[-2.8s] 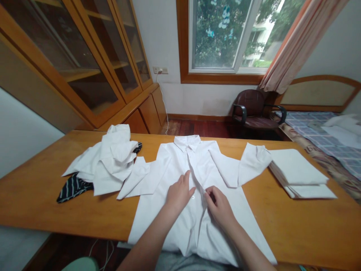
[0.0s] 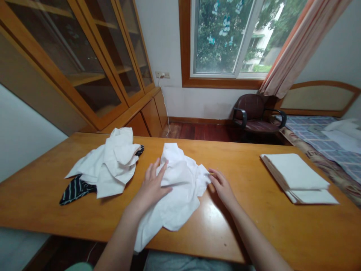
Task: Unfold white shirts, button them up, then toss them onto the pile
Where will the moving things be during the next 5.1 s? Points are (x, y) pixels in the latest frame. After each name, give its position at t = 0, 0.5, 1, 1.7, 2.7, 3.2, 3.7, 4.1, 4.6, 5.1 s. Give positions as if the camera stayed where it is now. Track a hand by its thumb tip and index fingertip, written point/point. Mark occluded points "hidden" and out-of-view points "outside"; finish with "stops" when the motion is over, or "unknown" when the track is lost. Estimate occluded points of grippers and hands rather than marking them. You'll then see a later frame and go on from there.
white collared shirt: (176, 188) (179, 188) (138, 162) (121, 161) (116, 162) stops
white collared shirt: (296, 172) (296, 172) (296, 172) (296, 172) (296, 172) (295, 171) (295, 171) (295, 170) (301, 170) (266, 182)
left hand: (169, 186)/(167, 164) (185, 193)/(190, 170) (135, 166)/(129, 152) (121, 161)/(114, 150) (163, 167)/(161, 157) (158, 168)/(156, 159) (158, 168)/(159, 163) (158, 169)/(159, 163) (158, 169)/(159, 164) (156, 168)/(156, 161)
right hand: (212, 177)/(209, 171) (203, 190)/(192, 185) (206, 188)/(198, 187) (204, 191)/(196, 190) (300, 181)/(304, 180) unknown

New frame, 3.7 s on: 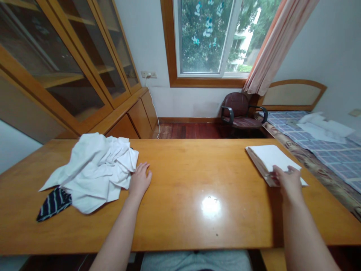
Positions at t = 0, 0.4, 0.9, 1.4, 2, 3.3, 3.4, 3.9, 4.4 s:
white collared shirt: (273, 160) (273, 160) (276, 159) (246, 172) (219, 178) (205, 175) (206, 175) (202, 173) (195, 180)
left hand: (149, 170)/(149, 165) (149, 171)/(150, 165) (149, 171)/(149, 166) (146, 171)/(146, 164) (148, 171)/(150, 166) (160, 170)/(155, 159) (163, 172)/(165, 164) (172, 179)/(171, 170) (159, 173)/(161, 166)
right hand: (273, 166)/(287, 164) (273, 164)/(291, 166) (286, 158)/(297, 153) (240, 162)/(237, 160) (209, 175)/(205, 173) (221, 176)/(219, 169) (222, 175)/(221, 167) (219, 167)/(219, 159) (214, 170)/(212, 163)

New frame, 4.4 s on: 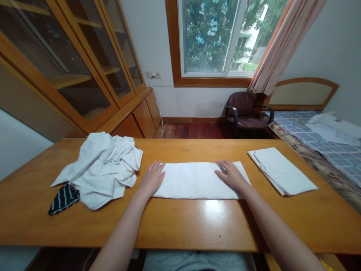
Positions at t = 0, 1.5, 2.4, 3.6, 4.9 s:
white collared shirt: (199, 181) (199, 200) (197, 192) (193, 194) (205, 208)
left hand: (163, 172)/(164, 165) (149, 184)/(152, 183) (167, 178)/(171, 174) (176, 191)/(171, 196) (181, 193)/(191, 186)
right hand: (217, 171)/(216, 163) (246, 179)/(238, 176) (221, 182)/(221, 181) (221, 178)/(221, 174) (206, 177)/(199, 176)

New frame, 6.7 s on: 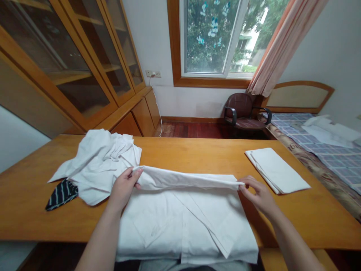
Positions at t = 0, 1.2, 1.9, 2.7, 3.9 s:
white collared shirt: (187, 213) (189, 206) (188, 199) (188, 202) (188, 197)
left hand: (143, 170)/(142, 173) (162, 191)/(166, 185) (171, 158)/(170, 144) (173, 177)/(175, 168) (184, 159)/(186, 158)
right hand: (240, 186)/(237, 187) (216, 189)/(210, 182) (208, 159)/(207, 145) (203, 177)/(200, 170) (192, 160)/(190, 156)

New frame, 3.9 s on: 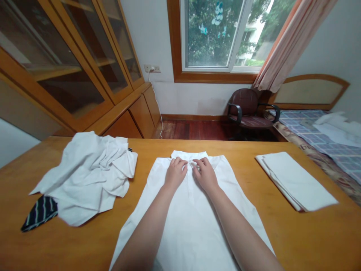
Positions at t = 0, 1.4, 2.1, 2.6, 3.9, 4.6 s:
right hand: (195, 167)/(192, 163) (190, 169)/(190, 168) stops

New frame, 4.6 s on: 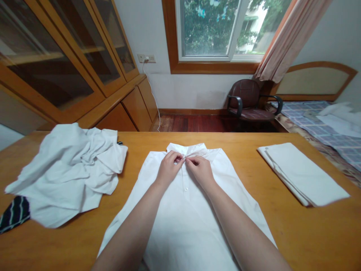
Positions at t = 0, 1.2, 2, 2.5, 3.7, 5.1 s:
right hand: (188, 160)/(185, 162) (189, 160)/(186, 152) (187, 163)/(184, 161) (187, 162)/(186, 161) (190, 158)/(189, 158) (191, 159)/(189, 159)

